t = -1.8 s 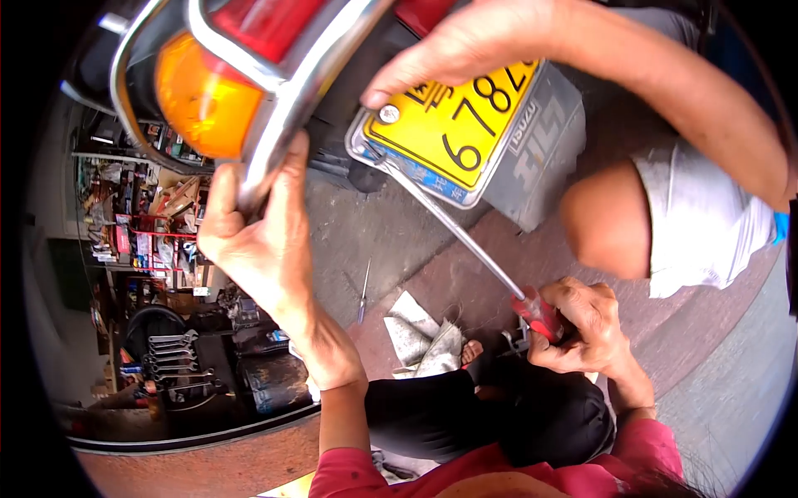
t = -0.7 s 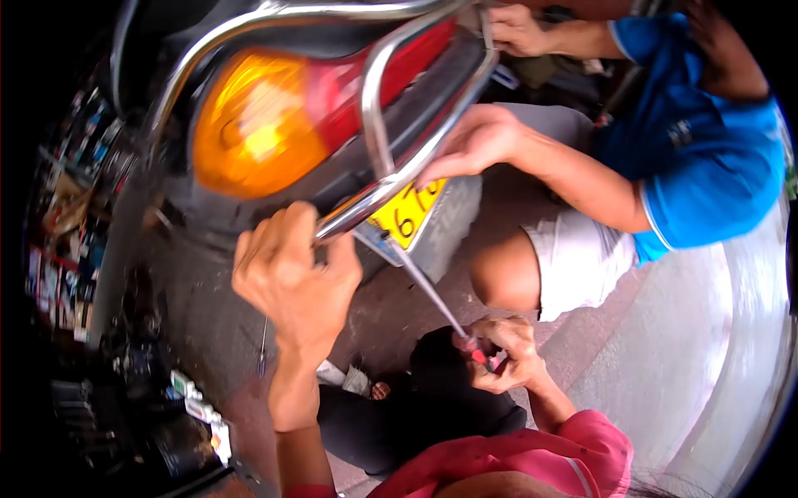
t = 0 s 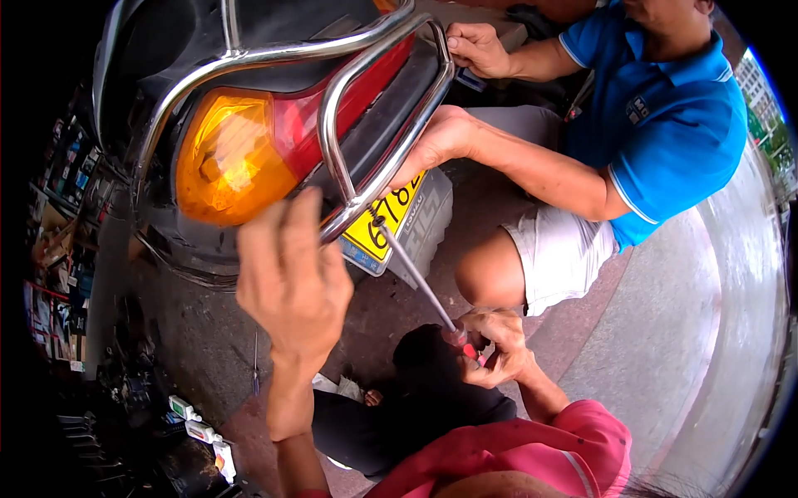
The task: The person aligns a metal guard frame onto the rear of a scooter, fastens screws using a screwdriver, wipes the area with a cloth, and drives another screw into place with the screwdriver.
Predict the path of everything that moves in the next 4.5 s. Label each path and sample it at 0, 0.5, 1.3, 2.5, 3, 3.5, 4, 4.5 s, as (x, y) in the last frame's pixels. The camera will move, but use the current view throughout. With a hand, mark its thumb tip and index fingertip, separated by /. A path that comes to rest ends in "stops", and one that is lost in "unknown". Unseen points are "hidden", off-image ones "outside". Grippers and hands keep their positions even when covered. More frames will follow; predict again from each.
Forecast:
long screwdriver with red and clear handle: (434, 300) (450, 282) (457, 280) (442, 280) (435, 308) (414, 317) (430, 278) (421, 282)
small dark screw: (375, 215) (404, 197) (418, 193) (405, 195) (360, 243) (323, 256) (341, 210) (332, 222)
left hand: (323, 232)/(310, 193) (328, 212)/(332, 173) (330, 222)/(331, 191) (324, 234)/(301, 175) (376, 294)/(359, 278) (374, 264)/(379, 255) (398, 244)/(390, 232) (384, 250)/(379, 245)
right hand: (468, 352)/(462, 330) (479, 337)/(477, 316) (485, 340)/(481, 318) (472, 349)/(464, 325) (487, 350)/(475, 330) (474, 344)/(465, 319) (473, 322)/(472, 292) (467, 326)/(463, 297)

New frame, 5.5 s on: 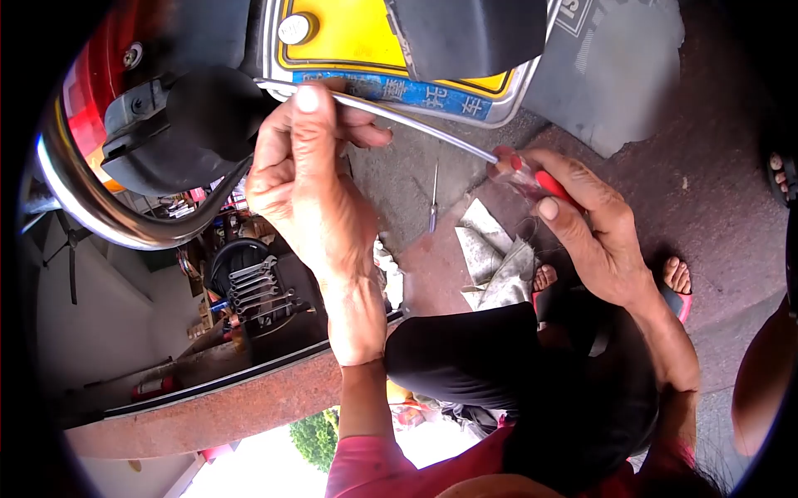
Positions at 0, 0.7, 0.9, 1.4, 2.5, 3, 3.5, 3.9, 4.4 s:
long screwdriver with red and clear handle: (443, 136) (439, 123) (432, 127) (430, 135) (435, 218) hidden (89, 386) (135, 294) (156, 257)
small dark screw: hidden (248, 74) (236, 86) (190, 101) hidden hidden hidden hidden hidden
left hand: (304, 95)/(331, 89) (205, 82)/(290, 94) (209, 80)/(276, 70) (219, 113)/(293, 124) (118, 157)/(176, 70) (94, 193)/(112, 120) unknown
right hand: (544, 204)/(530, 153) (555, 196)/(533, 150) (556, 199)/(534, 149) (596, 242)/(584, 164) (678, 368)/(768, 283) unknown

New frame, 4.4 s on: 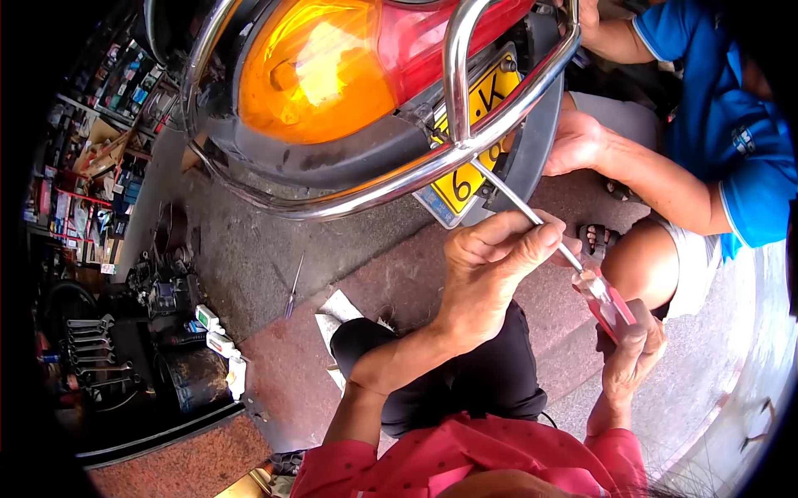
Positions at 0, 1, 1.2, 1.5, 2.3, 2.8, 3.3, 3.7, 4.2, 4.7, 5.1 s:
long screwdriver with red and clear handle: (536, 220) (536, 223) (531, 217) (529, 223) (538, 216) (535, 213) (530, 210) (529, 209) (527, 203) (533, 216) (534, 213)
left hand: (545, 231)/(559, 230) (547, 226)/(557, 229) (546, 224)/(554, 226) (538, 233)/(548, 231) (555, 221)/(563, 217) (547, 219)/(557, 224) (538, 214)/(550, 220) (541, 209)/(555, 220) (533, 208)/(542, 212) (555, 228)/(565, 232) (552, 224)/(560, 232)
right hand: (618, 333)/(608, 313) (589, 336)/(621, 300) (601, 335)/(607, 307) (575, 333)/(621, 291) (638, 274)/(588, 302) (640, 273)/(587, 299) (628, 278)/(584, 306) (634, 279)/(581, 308) (634, 255)/(589, 281) (627, 279)/(577, 302) (627, 300)/(595, 298)

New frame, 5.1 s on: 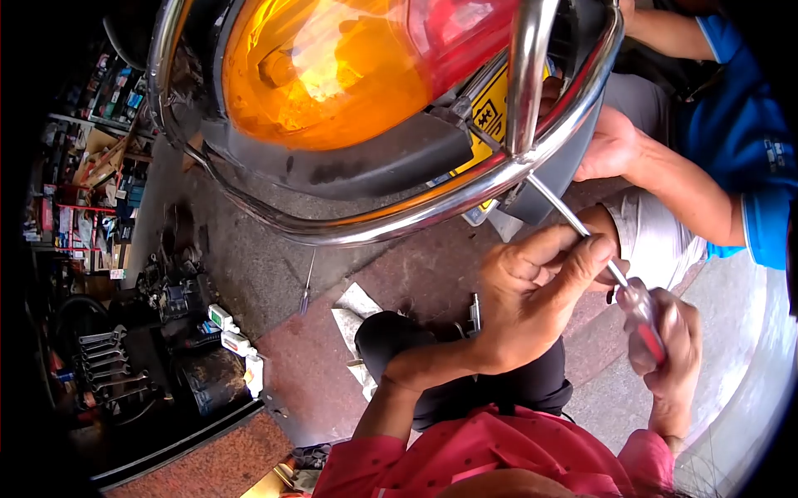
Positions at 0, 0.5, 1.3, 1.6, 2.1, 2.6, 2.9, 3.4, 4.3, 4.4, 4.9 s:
long screwdriver with red and clear handle: (577, 225) (575, 217) (565, 219) (574, 217) (571, 220) (572, 217) (591, 236) (580, 224) (594, 233) stops
left hand: (603, 246)/(607, 251) (590, 231)/(595, 240) (585, 223)/(597, 247) (596, 227)/(604, 244) (587, 224)/(601, 251) (582, 221)/(600, 246) (549, 243)/(553, 253) (390, 186)/(358, 203) (405, 194)/(364, 212) (411, 190)/(373, 215) (414, 192)/(371, 213)
right hand: (664, 319)/(630, 310) (672, 282)/(635, 307) (625, 340)/(653, 302) (666, 331)/(644, 306) (639, 334)/(649, 296) (626, 330)/(651, 287) (643, 318)/(666, 273) (641, 303)/(650, 273) (658, 298)/(631, 281) (660, 300)/(635, 276) (636, 324)/(651, 279)

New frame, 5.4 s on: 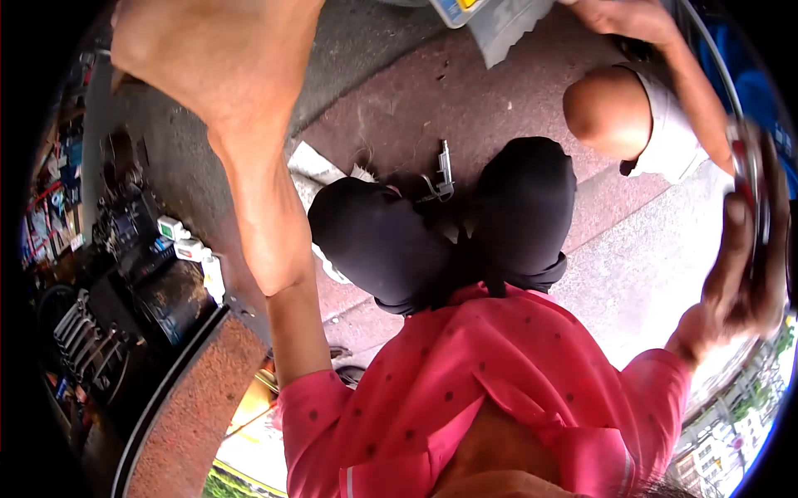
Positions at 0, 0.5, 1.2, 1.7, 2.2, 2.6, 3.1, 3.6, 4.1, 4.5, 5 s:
long screwdriver with red and clear handle: (736, 110) (514, 136) (467, 140) (463, 117) (464, 120) (458, 114) (462, 120) (503, 169) (479, 178) (515, 182) (517, 174)
silver air blow gun: (444, 174) (444, 174) (444, 174) (435, 152) (352, 102) (405, 142) (345, 135) (326, 114) stops
right hand: (740, 193)/(758, 147) (552, 169)/(548, 144) (485, 154)/(495, 153) (471, 144)/(471, 144) (472, 146)/(472, 145) (469, 142)/(473, 146) (473, 145)/(477, 147) (512, 208)/(521, 203) (495, 204)/(500, 198) (521, 208)/(523, 209) (519, 196)/(520, 204)

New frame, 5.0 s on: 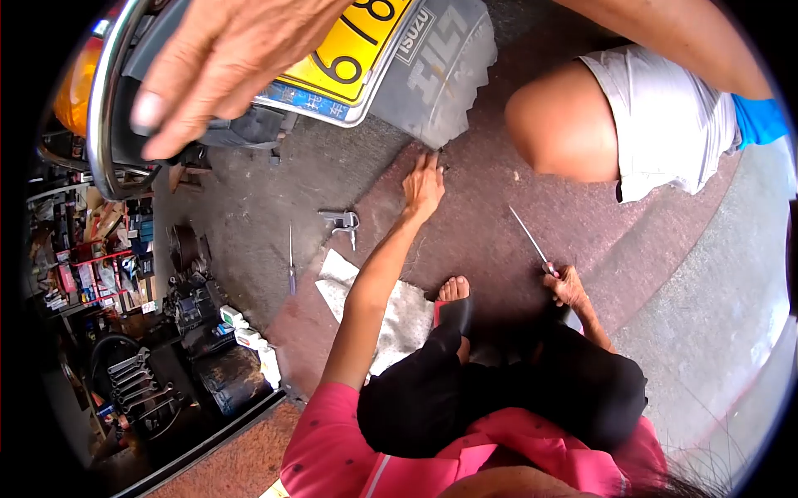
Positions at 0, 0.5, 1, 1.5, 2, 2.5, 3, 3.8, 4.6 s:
long screwdriver with red and clear handle: (539, 250) (540, 248) (540, 247) (539, 246) (542, 261) (526, 238) (531, 243) (507, 238) (482, 225)
left hand: (440, 169)/(434, 151) (446, 176)/(450, 159) (444, 219)/(445, 208) (445, 220)/(444, 211) (506, 250)/(511, 240) (515, 299)/(514, 288) (509, 305)/(508, 300) (449, 315)/(455, 307) (433, 361)/(433, 350)
right hand: (544, 276)/(548, 284) (543, 275)/(549, 283) (541, 273)/(547, 281) (540, 273)/(548, 284) (539, 275)/(544, 281) (616, 322)/(625, 330) (613, 325)/(622, 335) (515, 269)/(528, 275) (497, 251)/(502, 257)

